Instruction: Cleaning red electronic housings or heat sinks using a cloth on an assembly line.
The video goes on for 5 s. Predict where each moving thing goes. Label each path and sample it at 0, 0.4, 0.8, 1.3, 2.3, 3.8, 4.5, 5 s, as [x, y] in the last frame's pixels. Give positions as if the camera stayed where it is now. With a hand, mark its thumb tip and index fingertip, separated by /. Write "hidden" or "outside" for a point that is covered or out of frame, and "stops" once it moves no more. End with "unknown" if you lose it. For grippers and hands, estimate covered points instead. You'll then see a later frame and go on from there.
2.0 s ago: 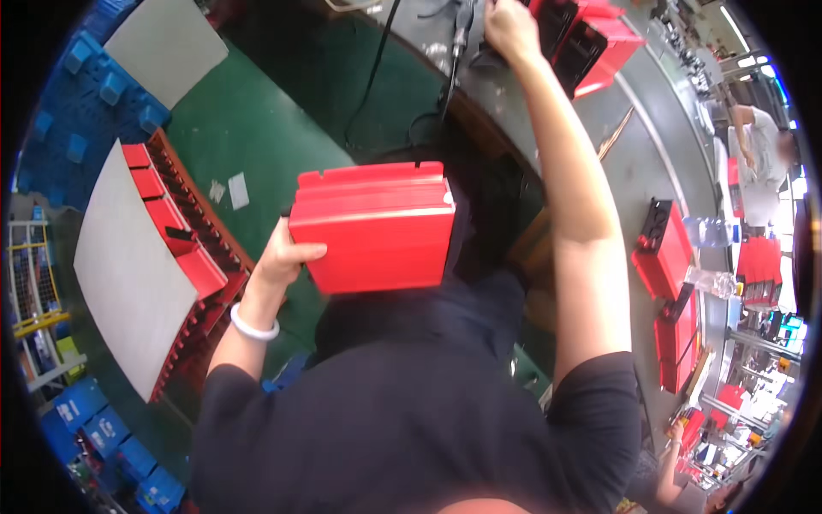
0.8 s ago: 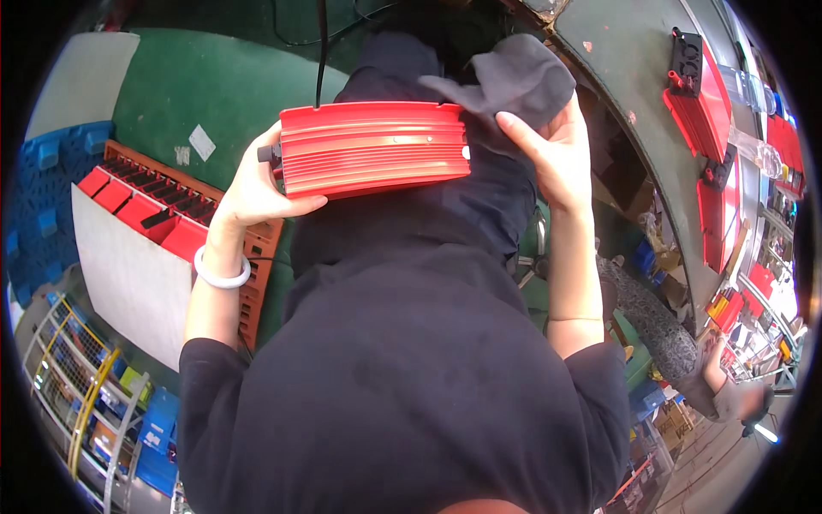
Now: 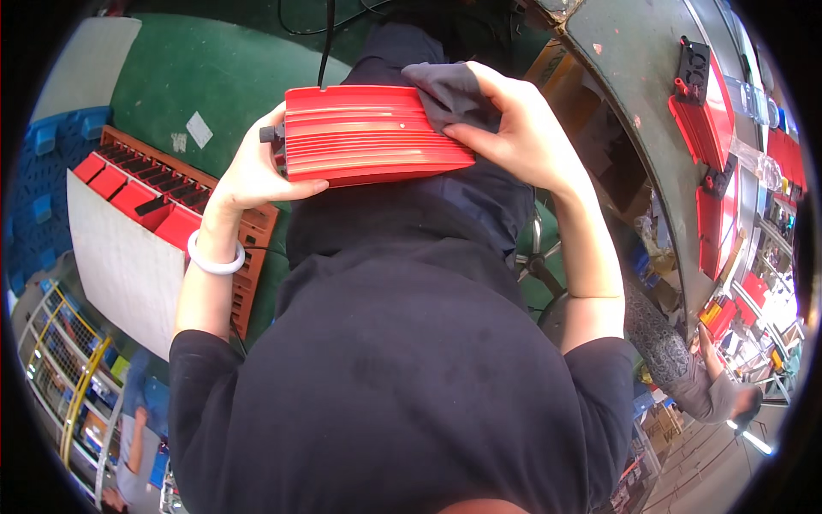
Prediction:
dark grey cloth: [450, 94] [434, 97] [417, 99] [444, 95] [496, 69] [446, 94] [428, 93] [409, 88]
left hand: [322, 186]/[320, 99] [325, 184]/[324, 97] [334, 185]/[334, 102] [331, 186]/[334, 99] [328, 185]/[325, 98] [332, 183]/[329, 96] [335, 175]/[337, 91] [332, 172]/[333, 92]
right hand: [455, 133]/[438, 83] [457, 126]/[438, 85] [442, 126]/[433, 101] [473, 124]/[464, 107] [502, 77]/[495, 45] [462, 131]/[454, 107] [464, 116]/[450, 95] [431, 95]/[422, 71]

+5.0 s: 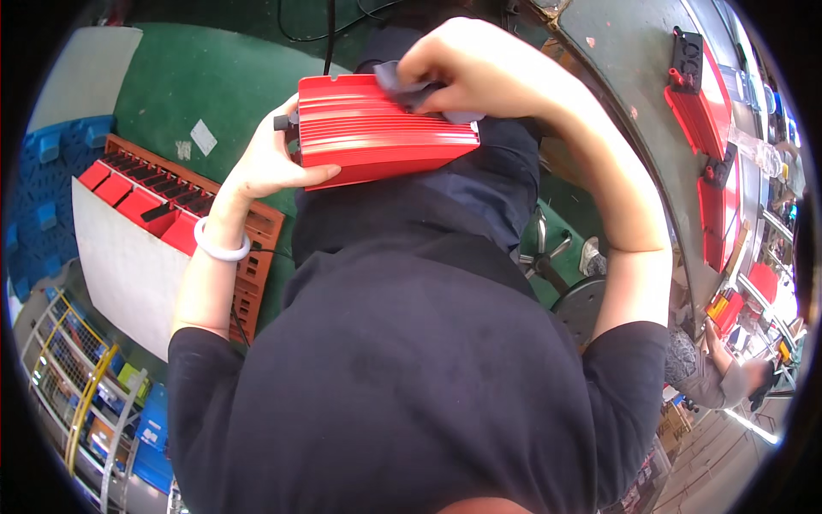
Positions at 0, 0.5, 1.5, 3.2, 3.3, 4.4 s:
red ribbed metal housing: [385, 130] [384, 130] [376, 134] [381, 146] [384, 145] [357, 126]
dark grey cloth: [408, 87] [487, 61] [500, 120] [448, 111] [455, 104] [573, 131]
left hand: [335, 171]/[335, 94] [335, 175]/[331, 97] [326, 182]/[318, 99] [343, 200]/[345, 114] [342, 199]/[342, 114] [315, 172]/[312, 100]
right hand: [430, 94]/[420, 71] [502, 46]/[483, 40] [511, 111]/[519, 109] [438, 155]/[460, 147] [451, 139]/[466, 131] [605, 107]/[593, 115]

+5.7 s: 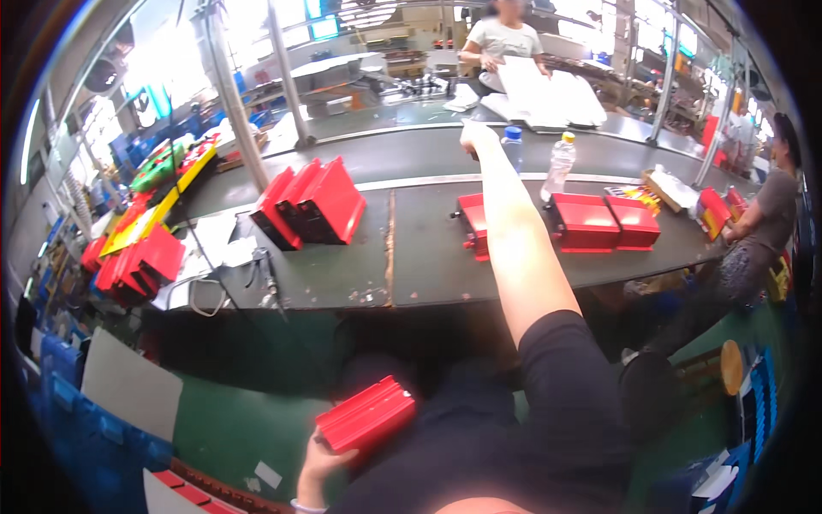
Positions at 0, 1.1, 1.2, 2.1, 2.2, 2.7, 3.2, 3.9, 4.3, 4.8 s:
dark grey cloth: [473, 153] [488, 163] [500, 158] [457, 165] [450, 161] [461, 165] [461, 174] [489, 182] [449, 205] [406, 215]
small white stick: hidden hidden hidden hidden hidden hidden hidden hidden [368, 212] [375, 266]
right hand: [468, 148]/[465, 125] [480, 146]/[479, 127] [490, 140]/[491, 124] [453, 150]/[444, 132] [447, 146]/[439, 129] [456, 153]/[465, 133] [457, 156]/[463, 142] [464, 161]/[462, 159] [414, 199]/[414, 198] [377, 215]/[381, 210]

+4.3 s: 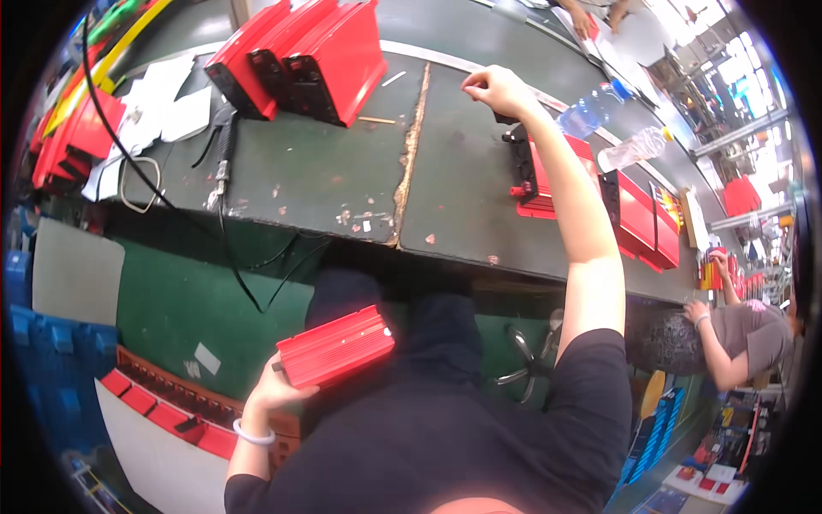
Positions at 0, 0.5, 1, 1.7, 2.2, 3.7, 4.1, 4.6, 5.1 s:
red ribbed metal housing: [335, 348] [344, 354] [339, 364] [342, 363] [345, 363] [346, 369] [341, 363] [341, 363] [332, 357]
dark grey cloth: [506, 117] [443, 100] [427, 304] hidden hidden [444, 315] [405, 345] [386, 351] [366, 357]
small white stick: [393, 78] [389, 167] [386, 310] hidden hidden [401, 319] hidden hidden hidden
right hand: [464, 88]/[463, 86] [403, 86]/[411, 81] [404, 305]/[398, 302] [396, 354]/[387, 347] [397, 354]/[395, 346] [418, 314]/[418, 309] [384, 347]/[385, 341] [380, 354]/[381, 347] [351, 353]/[353, 349]

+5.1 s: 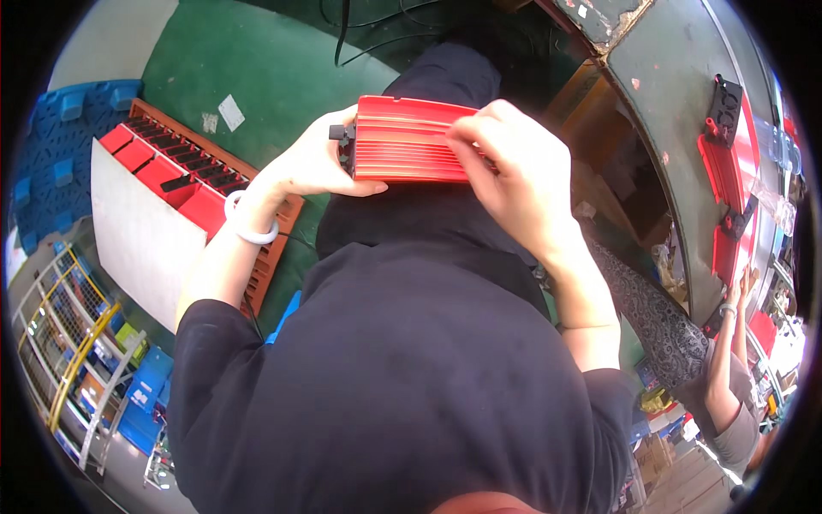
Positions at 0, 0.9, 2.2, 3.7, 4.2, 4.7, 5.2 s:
red ribbed metal housing: [417, 140] [381, 52] hidden [431, 11] outside outside outside
dark grey cloth: [488, 161] [568, 168] [660, 39] [588, 31] [586, 16] [447, 132] [651, 19]
small white stick: hidden [523, 124] outside outside stops
left hand: [379, 190]/[393, 116] [279, 59]/[350, 45] unknown
right hand: [469, 145]/[478, 141] [533, 145]/[533, 124] outside [591, 55]/[595, 36] [567, 46]/[568, 21] [486, 114]/[486, 94] [654, 13]/[661, 7]

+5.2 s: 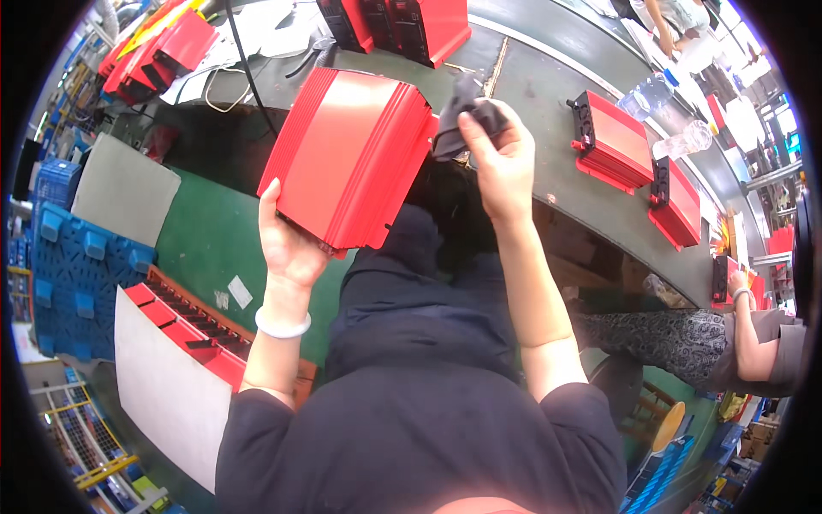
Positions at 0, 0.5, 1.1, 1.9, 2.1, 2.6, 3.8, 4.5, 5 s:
red ribbed metal housing: [348, 158] [344, 154] [350, 152] [349, 184] [346, 184] [339, 186] [351, 187] stops
dark grey cloth: [465, 121] [437, 105] [406, 169] [487, 97] [482, 109] [464, 158] [443, 159] [435, 168] [437, 163]
small white stick: [477, 77] [477, 77] [477, 77] [469, 72] [461, 84] [431, 126] hidden hidden hidden
left hand: [273, 181]/[319, 159] [274, 174]/[318, 156] [279, 161]/[324, 150] [283, 198]/[316, 181] unknown
right hand: [463, 116]/[468, 108] [447, 140]/[434, 113] [422, 186]/[403, 167] [463, 70]/[470, 68] [468, 76]/[473, 75] [438, 131]/[433, 126] [445, 159]/[437, 142] [441, 162]/[436, 154] [440, 155]/[441, 155]

